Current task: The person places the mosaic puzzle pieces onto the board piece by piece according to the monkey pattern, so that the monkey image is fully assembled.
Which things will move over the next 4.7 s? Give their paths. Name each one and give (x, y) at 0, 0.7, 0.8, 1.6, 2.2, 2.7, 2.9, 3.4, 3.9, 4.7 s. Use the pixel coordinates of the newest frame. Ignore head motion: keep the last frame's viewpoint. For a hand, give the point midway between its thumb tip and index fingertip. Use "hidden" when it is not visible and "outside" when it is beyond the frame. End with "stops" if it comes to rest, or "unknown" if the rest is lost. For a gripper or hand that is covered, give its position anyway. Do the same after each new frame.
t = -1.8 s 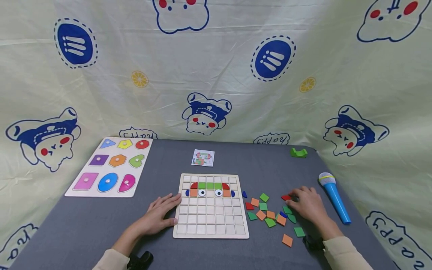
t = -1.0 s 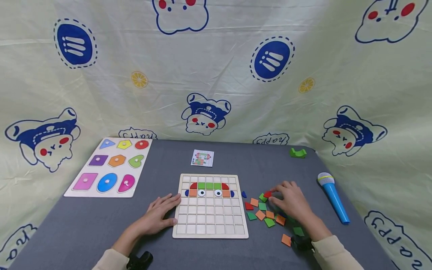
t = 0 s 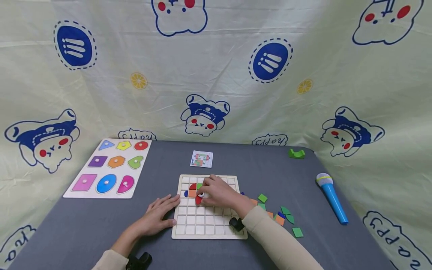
right hand: (207, 197) (202, 197) (203, 198) (204, 200) (203, 200) (209, 196) (221, 192) (257, 193) (269, 195) (272, 198)

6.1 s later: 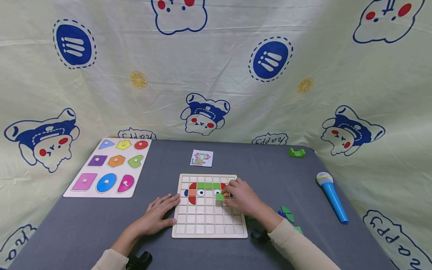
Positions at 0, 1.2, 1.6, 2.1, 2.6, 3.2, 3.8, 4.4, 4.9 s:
light green square tile: (220, 197) (200, 200) stops
green square tile: (262, 206) (262, 206) (262, 206) hidden hidden (261, 206) (261, 206) (244, 201) (226, 201)
right hand: (230, 197) (211, 198) (212, 198) (234, 192) (261, 199) (268, 205) (269, 205) (252, 201) (235, 200)

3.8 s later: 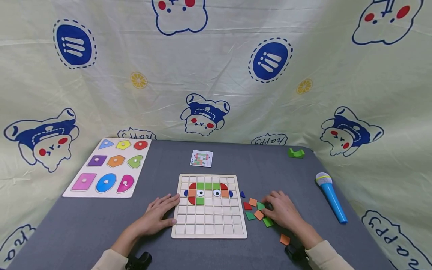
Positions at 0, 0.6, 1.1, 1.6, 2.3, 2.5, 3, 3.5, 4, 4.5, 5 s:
green square tile: (261, 206) (243, 202) (225, 201) (217, 200) stops
right hand: (268, 206) (251, 201) (235, 200) (226, 199) (226, 200) (226, 200) (240, 195) (257, 201) (255, 203) (254, 204) (252, 206)

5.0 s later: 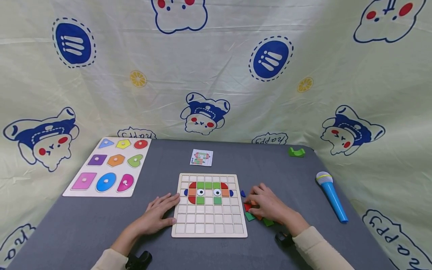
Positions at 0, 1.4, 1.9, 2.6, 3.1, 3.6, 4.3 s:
red quarter-circle tile: (248, 207) (225, 199) stops
right hand: (253, 206) (232, 198) (232, 199) (244, 194) (255, 208) (255, 216) (257, 214)

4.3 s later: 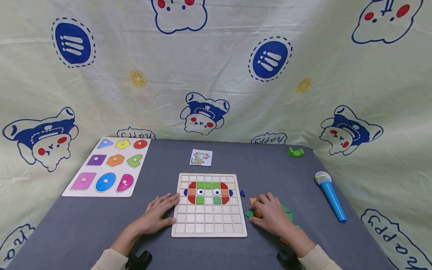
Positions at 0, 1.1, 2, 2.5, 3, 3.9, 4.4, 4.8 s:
dark green quarter-circle tile: (249, 214) (215, 208) (191, 209) stops
right hand: (257, 214) (225, 206) (202, 207) (202, 207) (223, 201) (259, 200) stops

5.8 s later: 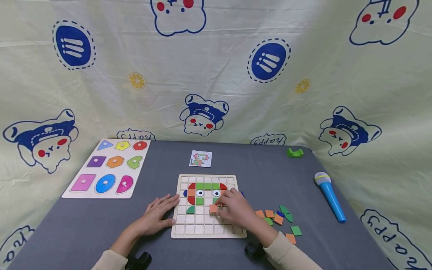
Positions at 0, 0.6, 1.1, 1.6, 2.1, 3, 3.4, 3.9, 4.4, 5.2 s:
orange square tile: (213, 208) (200, 209) stops
orange square tile: (260, 214) (260, 214) (260, 214) (260, 214) (260, 214) (260, 214) (260, 215) (248, 211) (222, 211) (209, 210)
right hand: (224, 207) (211, 207) (210, 208) (216, 207) (245, 208) (268, 214) (269, 215) (258, 211) (233, 210) (219, 208)

